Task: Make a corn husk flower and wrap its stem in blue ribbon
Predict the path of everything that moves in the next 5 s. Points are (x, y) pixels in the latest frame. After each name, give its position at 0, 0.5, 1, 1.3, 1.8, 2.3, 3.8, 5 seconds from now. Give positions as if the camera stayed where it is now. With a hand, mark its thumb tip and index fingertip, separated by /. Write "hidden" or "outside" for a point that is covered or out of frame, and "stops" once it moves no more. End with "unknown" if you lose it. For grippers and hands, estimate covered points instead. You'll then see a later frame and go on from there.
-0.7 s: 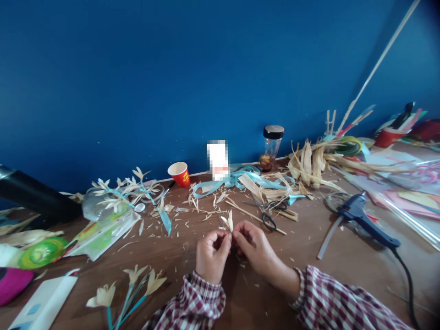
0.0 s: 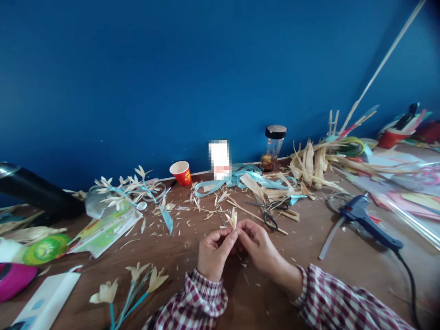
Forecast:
left hand: (236, 233)/(235, 231) (233, 233)/(232, 234) (232, 232)/(232, 231) (232, 232)/(230, 235) (236, 233)/(236, 236) (235, 235)/(235, 236) (242, 240)/(239, 250) (235, 233)/(236, 233)
right hand: (235, 229)/(237, 235) (234, 231)/(235, 238) (234, 228)/(235, 235) (232, 233)/(236, 233) (234, 230)/(235, 233) (236, 229)/(237, 232) (239, 229)/(238, 240) (237, 230)/(238, 246)

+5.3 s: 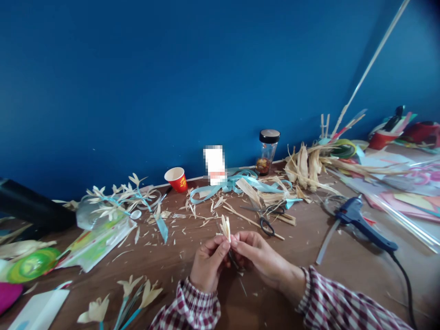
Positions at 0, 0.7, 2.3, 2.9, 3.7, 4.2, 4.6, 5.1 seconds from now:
small cream corn husk flower: (226, 228) (216, 226) (223, 227) (228, 228) (252, 224) (252, 220) stops
left hand: (230, 241)/(232, 241) (220, 237)/(220, 248) (230, 240)/(227, 246) (234, 242)/(234, 250) (254, 235)/(251, 238) (237, 225)/(236, 221) (246, 258)/(232, 231) (245, 257)/(230, 232)
right hand: (233, 239)/(232, 253) (227, 249)/(224, 248) (249, 253)/(251, 271) (234, 251)/(237, 259) (253, 249)/(257, 256) (266, 287)/(261, 289) (256, 270)/(252, 265) (260, 271)/(264, 272)

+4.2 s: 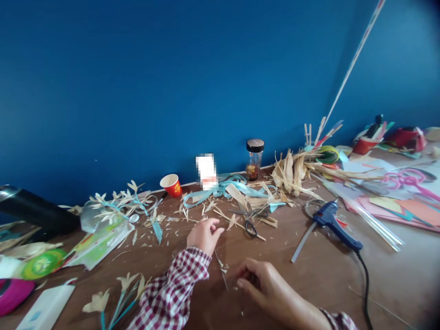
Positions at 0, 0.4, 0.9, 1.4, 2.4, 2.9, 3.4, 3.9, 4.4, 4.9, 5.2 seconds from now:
small cream corn husk flower: (232, 221) (232, 221) (232, 221) (232, 221) (232, 221) (235, 223) (231, 222) (218, 228) (221, 227) (220, 236) (222, 230)
left hand: (222, 228)/(222, 224) (224, 257)/(213, 234) (225, 257)/(211, 235) (233, 257)/(222, 235) (239, 252)/(229, 233) (231, 229)/(231, 231) (228, 229)/(230, 233) (219, 238)/(224, 238) (221, 235)/(223, 234) (217, 243)/(220, 247) (221, 243)/(224, 239)
right hand: (241, 281)/(237, 283) (231, 267)/(229, 263) (235, 268)/(239, 269) (240, 271)/(243, 273) (245, 251)/(245, 256) (272, 219)/(272, 223) (245, 231)/(241, 225) (216, 238)/(218, 239) (221, 235)/(223, 233) (218, 240)/(219, 241) (221, 236)/(223, 241)

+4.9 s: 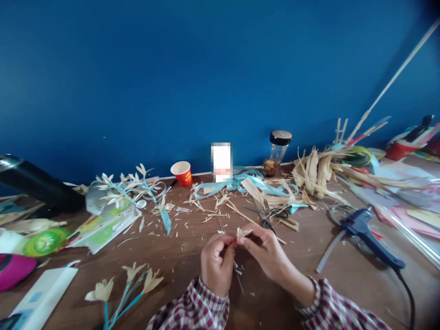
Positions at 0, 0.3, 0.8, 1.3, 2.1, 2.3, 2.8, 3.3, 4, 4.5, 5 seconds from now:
left hand: (235, 242)/(238, 246) (240, 242)/(243, 238) (239, 243)/(240, 241) (239, 243)/(241, 245) (239, 242)/(238, 240) (237, 240)/(237, 239) (236, 242)/(240, 240) (236, 241)/(239, 242) (235, 238)/(238, 239) (238, 242)/(242, 239) (240, 242)/(244, 240)
right hand: (239, 239)/(238, 240) (241, 235)/(243, 240) (244, 238)/(240, 236) (241, 241)/(241, 232) (247, 236)/(238, 225) (249, 235)/(237, 225) (248, 235)/(245, 237) (247, 236)/(241, 240) (245, 241)/(245, 244) (247, 235)/(243, 228) (247, 238)/(245, 240)

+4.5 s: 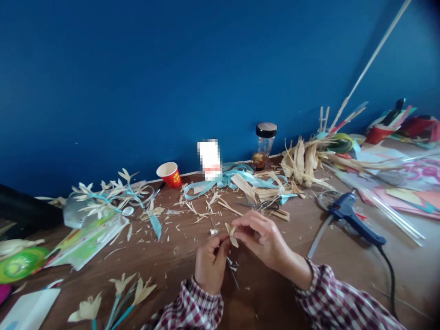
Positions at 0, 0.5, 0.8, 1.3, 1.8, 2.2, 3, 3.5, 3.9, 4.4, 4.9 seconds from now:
small cream corn husk flower: (232, 235) (233, 236) (234, 237) (233, 236) (229, 231) (227, 232) (235, 236) (234, 238) (236, 240) (243, 248) (247, 248)
left hand: (230, 239)/(234, 235) (231, 240)/(237, 237) (230, 240)/(237, 236) (230, 240)/(237, 237) (229, 239)/(234, 239) (227, 237)/(232, 236) (231, 242)/(236, 236) (228, 242)/(232, 237) (229, 242)/(234, 240) (233, 245)/(238, 248) (240, 250)/(243, 254)
right hand: (237, 232)/(233, 225) (238, 235)/(236, 237) (237, 234)/(237, 237) (237, 235)/(236, 238) (241, 233)/(234, 236) (238, 238)/(234, 241) (236, 231)/(236, 237) (237, 230)/(237, 238) (238, 232)/(240, 240) (239, 233)/(245, 244) (240, 235)/(243, 245)

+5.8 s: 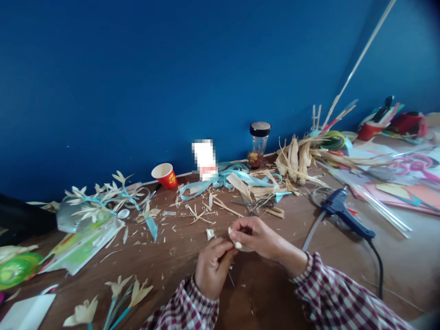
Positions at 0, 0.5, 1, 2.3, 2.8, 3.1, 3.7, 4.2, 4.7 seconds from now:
small cream corn husk flower: (238, 245) (226, 233) (227, 232) (224, 231) (223, 230) (222, 231) (220, 228) (222, 228) (223, 228)
left hand: (236, 249)/(241, 251) (227, 241)/(229, 240) (228, 241)/(231, 242) (226, 242)/(229, 240) (225, 241)/(228, 239) (224, 243)/(226, 238) (222, 240)/(223, 236) (226, 240)/(227, 240) (225, 241)/(228, 238)
right hand: (230, 232)/(234, 240) (229, 241)/(229, 238) (231, 237)/(232, 238) (231, 237)/(230, 239) (230, 233)/(229, 238) (230, 235)/(224, 233) (228, 239)/(222, 234) (232, 235)/(227, 238) (229, 236)/(229, 235)

